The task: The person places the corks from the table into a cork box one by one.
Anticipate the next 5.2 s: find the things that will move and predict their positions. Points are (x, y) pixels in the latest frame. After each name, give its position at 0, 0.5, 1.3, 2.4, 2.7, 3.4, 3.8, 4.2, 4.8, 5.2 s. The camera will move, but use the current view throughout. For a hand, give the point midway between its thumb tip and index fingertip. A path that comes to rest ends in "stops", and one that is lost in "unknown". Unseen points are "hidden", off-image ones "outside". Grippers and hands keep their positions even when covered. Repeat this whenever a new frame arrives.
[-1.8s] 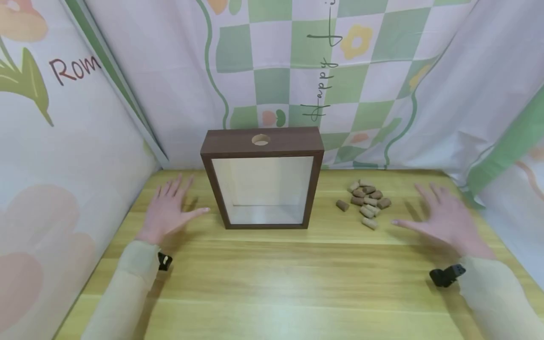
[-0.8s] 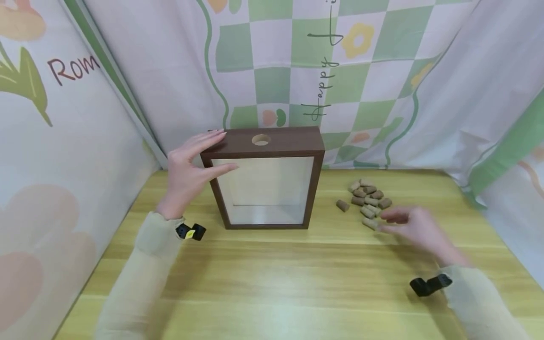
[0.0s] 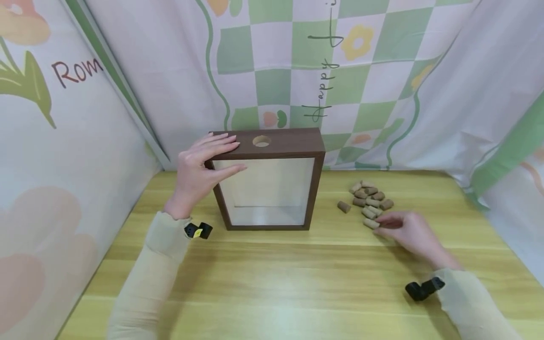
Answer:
light tan cork: (371, 224) (370, 219) (358, 170) (299, 125) (282, 114) (262, 134) (254, 216) stops
right hand: (386, 226) (383, 219) (376, 173) (318, 122) (301, 109) (274, 128) (272, 127) (285, 116) (343, 112) (367, 130)

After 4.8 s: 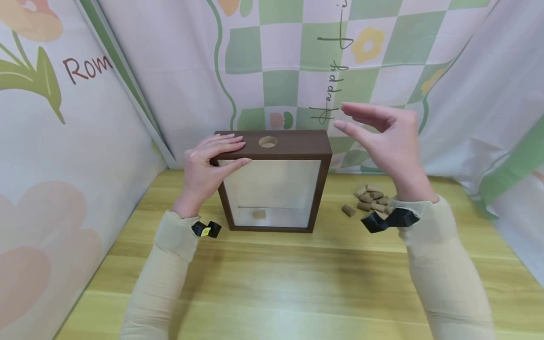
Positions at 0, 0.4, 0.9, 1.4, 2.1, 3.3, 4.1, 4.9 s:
dark brown cork: (348, 211) (348, 211) (348, 211) (348, 211) (347, 211) (346, 196) (356, 152) (330, 129)
right hand: (352, 115) (375, 133) (367, 172) (362, 200) (360, 209) (360, 196) (373, 153) (350, 129)

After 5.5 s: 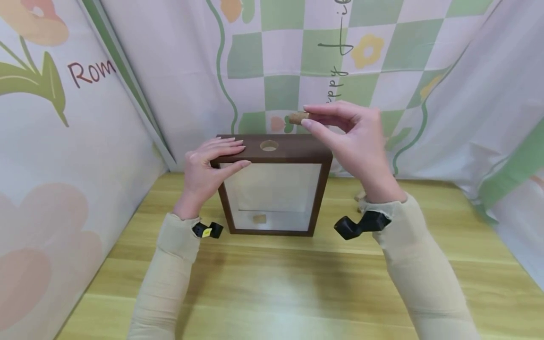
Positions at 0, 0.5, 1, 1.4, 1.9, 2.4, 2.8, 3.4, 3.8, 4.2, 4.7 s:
dark brown cork: (298, 118) (280, 116) (271, 141) (258, 221) stops
right hand: (317, 116) (294, 114) (285, 132) (284, 131) (295, 122) (346, 121) (378, 141) (403, 177) (409, 199) (406, 207) (403, 209)

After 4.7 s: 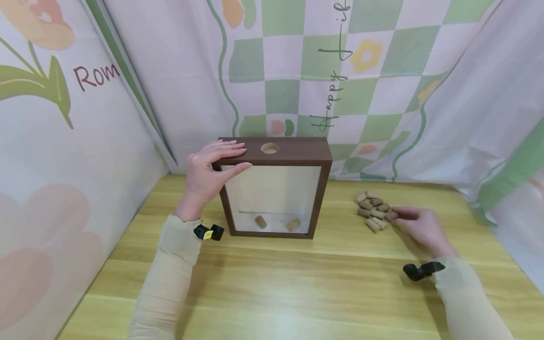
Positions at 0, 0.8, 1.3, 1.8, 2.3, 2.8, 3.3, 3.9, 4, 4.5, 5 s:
brown cork: (391, 216) (397, 211) (393, 187) (374, 161) (348, 140) (312, 129) (283, 129) (273, 142) (289, 214) stops
right hand: (403, 212) (409, 209) (408, 188) (390, 163) (367, 141) (330, 129) (299, 128) (288, 140) (287, 140) (295, 137) (325, 136)

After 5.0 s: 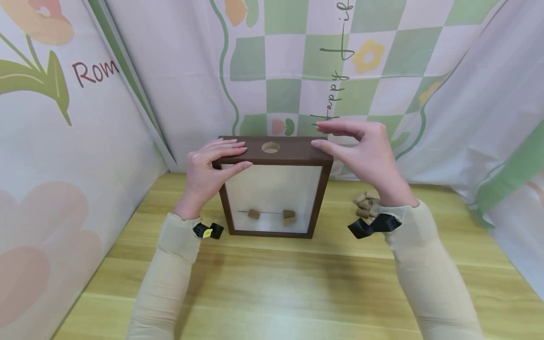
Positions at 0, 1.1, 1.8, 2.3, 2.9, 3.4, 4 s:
right hand: (327, 136) (395, 170) (402, 204) (398, 219) (394, 222) (394, 221) (401, 216)

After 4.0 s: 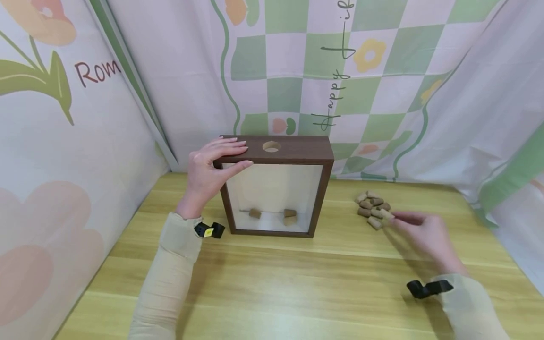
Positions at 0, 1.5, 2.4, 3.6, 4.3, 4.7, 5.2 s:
pale beige cork: (387, 215) (353, 172) (306, 131) (275, 138) (293, 214) stops
right hand: (403, 216) (374, 179) (326, 133) (289, 134) (297, 133) (321, 131) (363, 139)

